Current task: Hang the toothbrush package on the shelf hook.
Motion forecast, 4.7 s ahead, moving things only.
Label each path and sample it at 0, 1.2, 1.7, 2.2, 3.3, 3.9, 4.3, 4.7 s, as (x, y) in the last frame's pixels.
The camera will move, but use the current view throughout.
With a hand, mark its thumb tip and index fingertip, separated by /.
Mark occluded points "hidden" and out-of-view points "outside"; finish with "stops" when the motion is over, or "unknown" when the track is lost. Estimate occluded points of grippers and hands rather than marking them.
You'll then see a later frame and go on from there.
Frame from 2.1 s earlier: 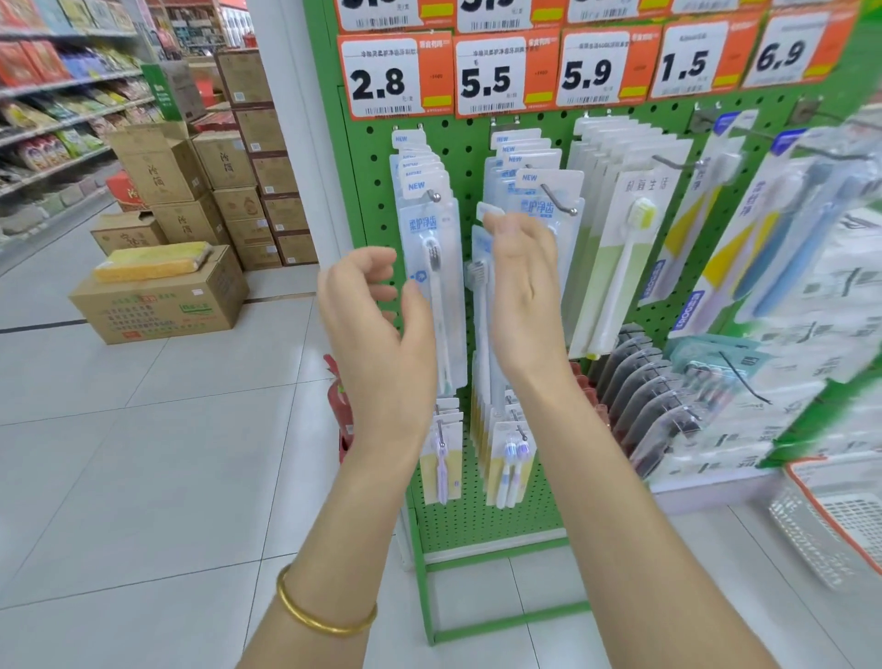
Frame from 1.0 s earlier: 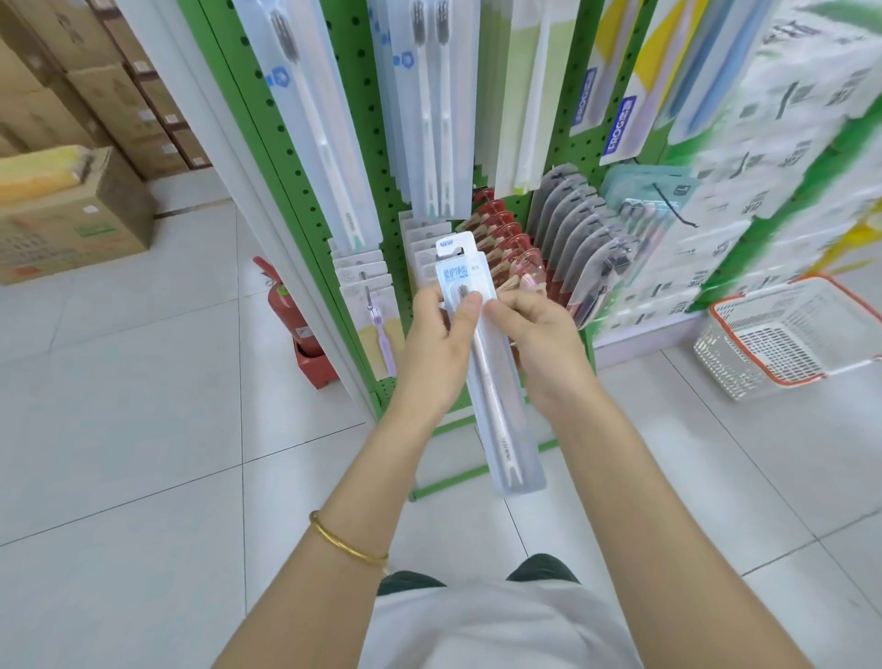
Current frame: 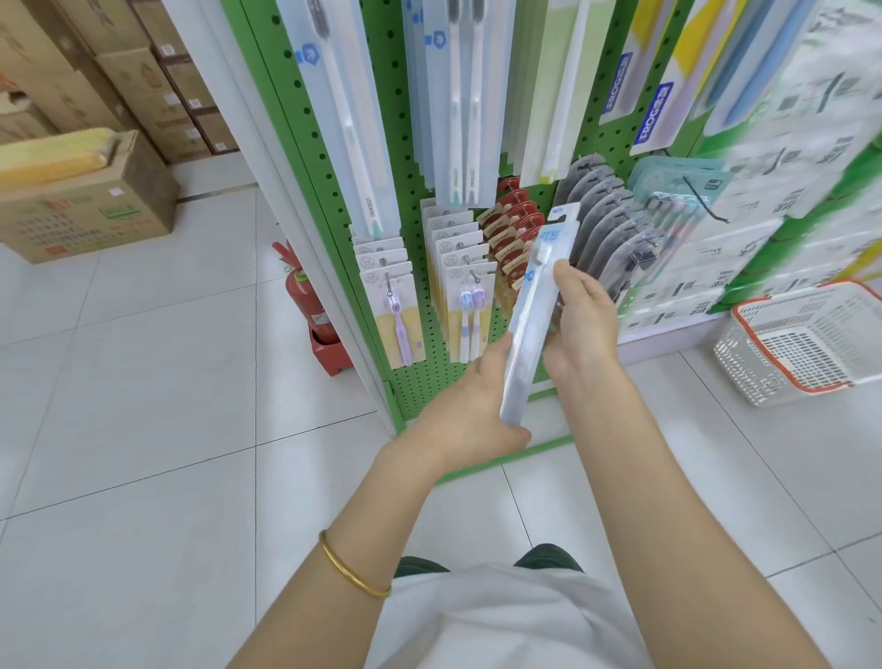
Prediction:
single toothbrush pack, light blue: (536, 317) (480, 334) (425, 188) (370, 118) (359, 113) (351, 106) stops
single toothbrush pack, light blue: hidden hidden hidden hidden hidden hidden (380, 71) (435, 187)
left hand: (530, 432)/(515, 327) (442, 216)/(459, 226) (338, 87)/(341, 72) outside outside outside outside (284, 3)/outside
right hand: (553, 264)/(545, 270) (469, 276)/(458, 282) (385, 170)/(411, 140) (290, 57)/(375, 64) outside outside outside (450, 101)/(422, 80)

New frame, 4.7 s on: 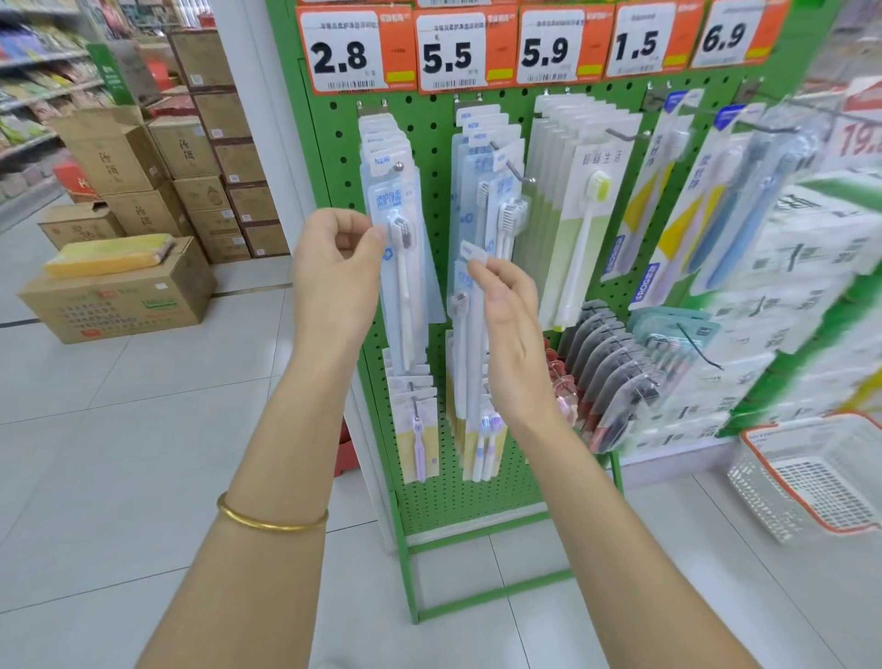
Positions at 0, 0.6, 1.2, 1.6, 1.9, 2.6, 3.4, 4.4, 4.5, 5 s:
single toothbrush pack, light blue: (471, 345) (497, 449) (507, 461) (538, 434) (558, 419) (534, 419) (496, 429) (421, 270) (420, 271) (412, 258)
left hand: (373, 221)/(373, 220) (509, 394)/(501, 398) (509, 409)/(496, 409) (565, 502)/(546, 446) (567, 542)/(532, 437) (539, 486)/(540, 492) (484, 324)/(500, 337) (376, 230)/(379, 213) (373, 229)/(375, 212) (372, 230)/(371, 205)
right hand: (489, 289)/(465, 265) (545, 358)/(508, 357) (516, 423)/(507, 434) (553, 394)/(550, 401) (578, 396)/(575, 398) (552, 397)/(549, 398) (508, 411)/(472, 408) (376, 262)/(433, 249) (375, 261)/(431, 252) (376, 243)/(423, 240)

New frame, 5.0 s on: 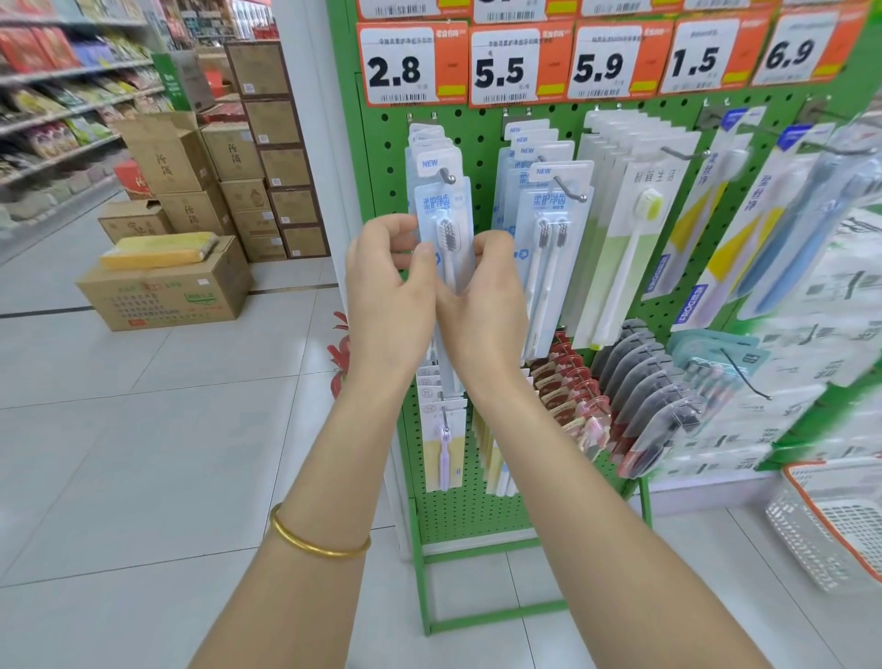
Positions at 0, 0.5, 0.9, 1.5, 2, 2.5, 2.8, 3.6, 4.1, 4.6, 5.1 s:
single toothbrush pack, light blue: (451, 269) (446, 270) (447, 270) (428, 268) stops
twin toothbrush pack, light blue: (547, 265) (547, 265) (547, 265) (543, 265) (543, 270) (573, 297) (598, 331) (551, 501) (582, 482) (612, 466) (595, 444)
left hand: (420, 242)/(420, 217) (418, 247)/(413, 219) (426, 256)/(424, 221) (502, 291)/(520, 269) (504, 292)/(523, 267) (510, 297)/(529, 273) (529, 309)/(541, 288) (542, 432)/(537, 426) (596, 545)/(570, 480) (624, 594)/(579, 470) (565, 549)/(578, 491)
right hand: (423, 254)/(469, 254) (418, 253)/(464, 259) (427, 276)/(477, 261) (517, 267)/(591, 239) (541, 264)/(563, 258) (584, 288)/(607, 297) (609, 312)/(632, 322) (560, 483)/(547, 489) (594, 467)/(587, 471) (616, 451)/(616, 469) (599, 460)/(603, 445)

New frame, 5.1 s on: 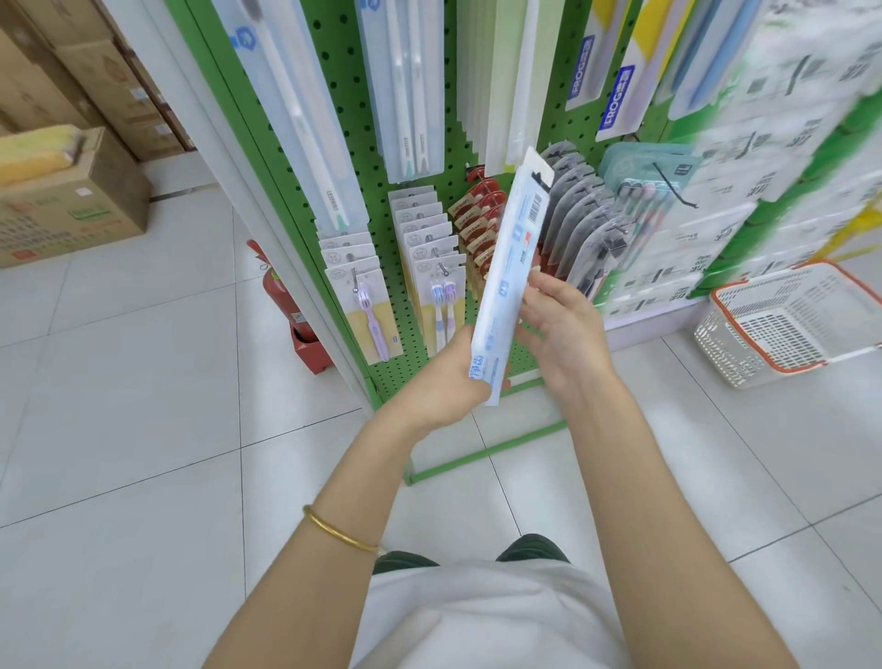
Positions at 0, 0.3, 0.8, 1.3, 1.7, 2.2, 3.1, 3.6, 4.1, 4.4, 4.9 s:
twin toothbrush pack, light blue: (511, 276) (501, 293) (473, 324) (458, 323) (466, 301) (472, 89) (415, 38) (420, 5) (420, 5) outside (437, 3)
left hand: (488, 383)/(500, 328) (505, 365)/(510, 349) (447, 242)/(451, 241) (431, 211)/(438, 212) (448, 158)/(454, 168) (391, 26)/(406, 25) (416, 37)/outside (433, 26)/outside (440, 18)/outside (455, 15)/outside (463, 24)/outside
right hand: (517, 292)/(521, 276) (520, 292)/(511, 279) (491, 315)/(479, 303) (478, 315)/(464, 314) (460, 301)/(430, 296) (425, 127)/(500, 86) (390, 80)/(447, 68) outside outside outside outside

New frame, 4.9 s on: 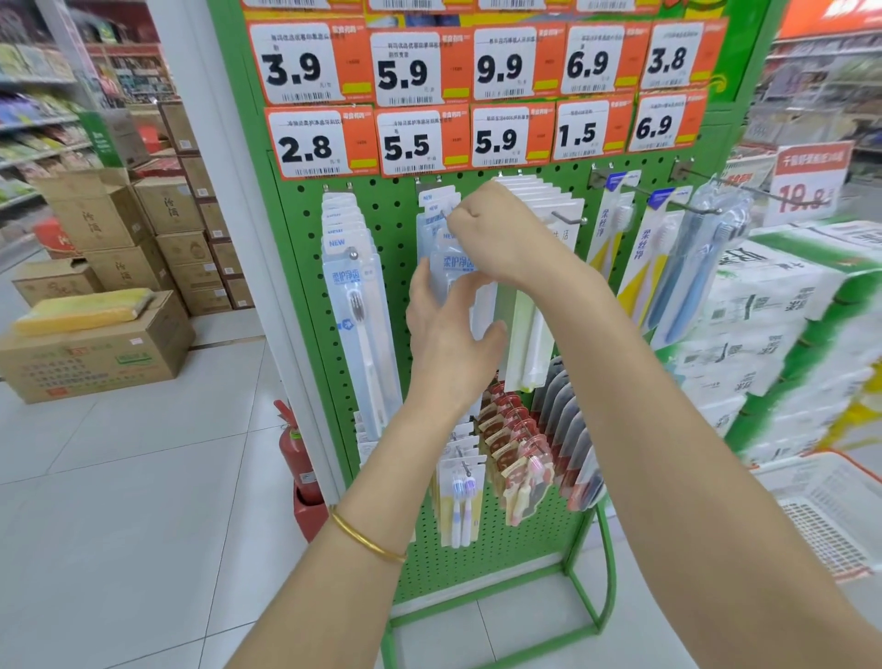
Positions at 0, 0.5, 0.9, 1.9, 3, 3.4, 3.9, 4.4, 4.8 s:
twin toothbrush pack, light blue: (480, 310) (479, 313) (476, 313) (464, 307) (460, 295) stops
twin toothbrush pack, light blue: hidden hidden (509, 301) (512, 395) (507, 546) (550, 514) (563, 496) (536, 481) (518, 517)
left hand: (495, 317)/(492, 272) (488, 319)/(494, 274) (481, 322)/(488, 276) (473, 320)/(445, 256) (494, 458)/(494, 458) (555, 548)/(520, 485) (596, 649)/(537, 491) (540, 569)/(546, 537) (493, 417)/(489, 414)
right hand: (460, 213)/(475, 232) (503, 224)/(507, 262) (526, 242)/(511, 218) (557, 337)/(525, 308) (521, 492)/(533, 535) (571, 458)/(568, 483) (580, 443)/(567, 454) (553, 467)/(542, 451) (531, 491)/(520, 473)

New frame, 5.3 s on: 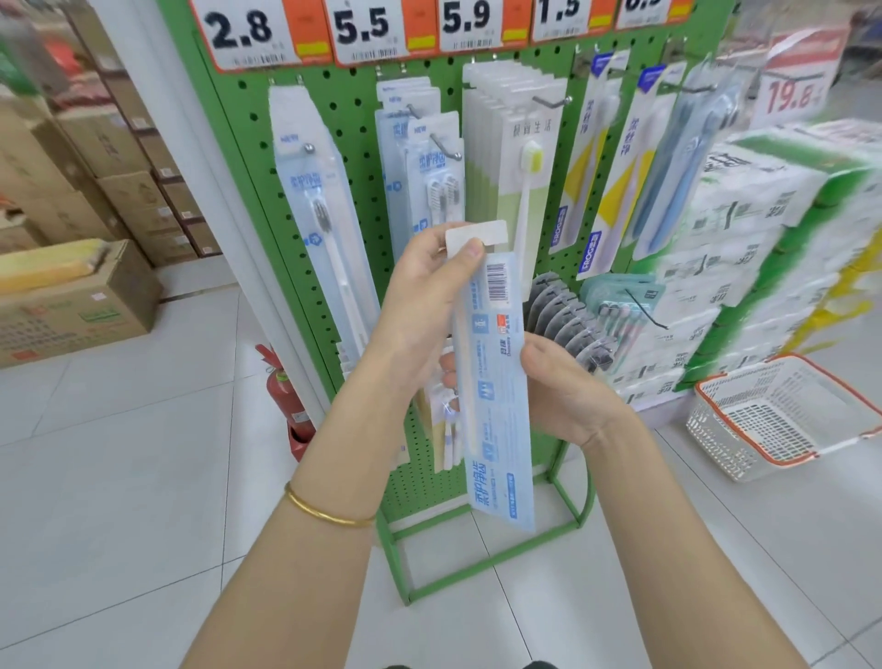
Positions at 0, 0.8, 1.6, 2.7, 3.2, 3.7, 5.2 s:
twin toothbrush pack, light blue: (493, 375) (470, 250) (438, 215) (459, 194) (457, 188) (462, 188) (457, 216)
left hand: (477, 242)/(481, 237) (448, 213)/(411, 168) (441, 212)/(434, 173) (437, 203)/(434, 144) (437, 198)/(431, 137) (444, 193)/(433, 132) (466, 267)/(448, 192)
right hand: (500, 350)/(445, 345) (432, 257)/(497, 223) (444, 217)/(455, 205) (510, 91)/(463, 57) (439, 80)/(415, 100) (446, 77)/(432, 97) (576, 234)/(530, 210)

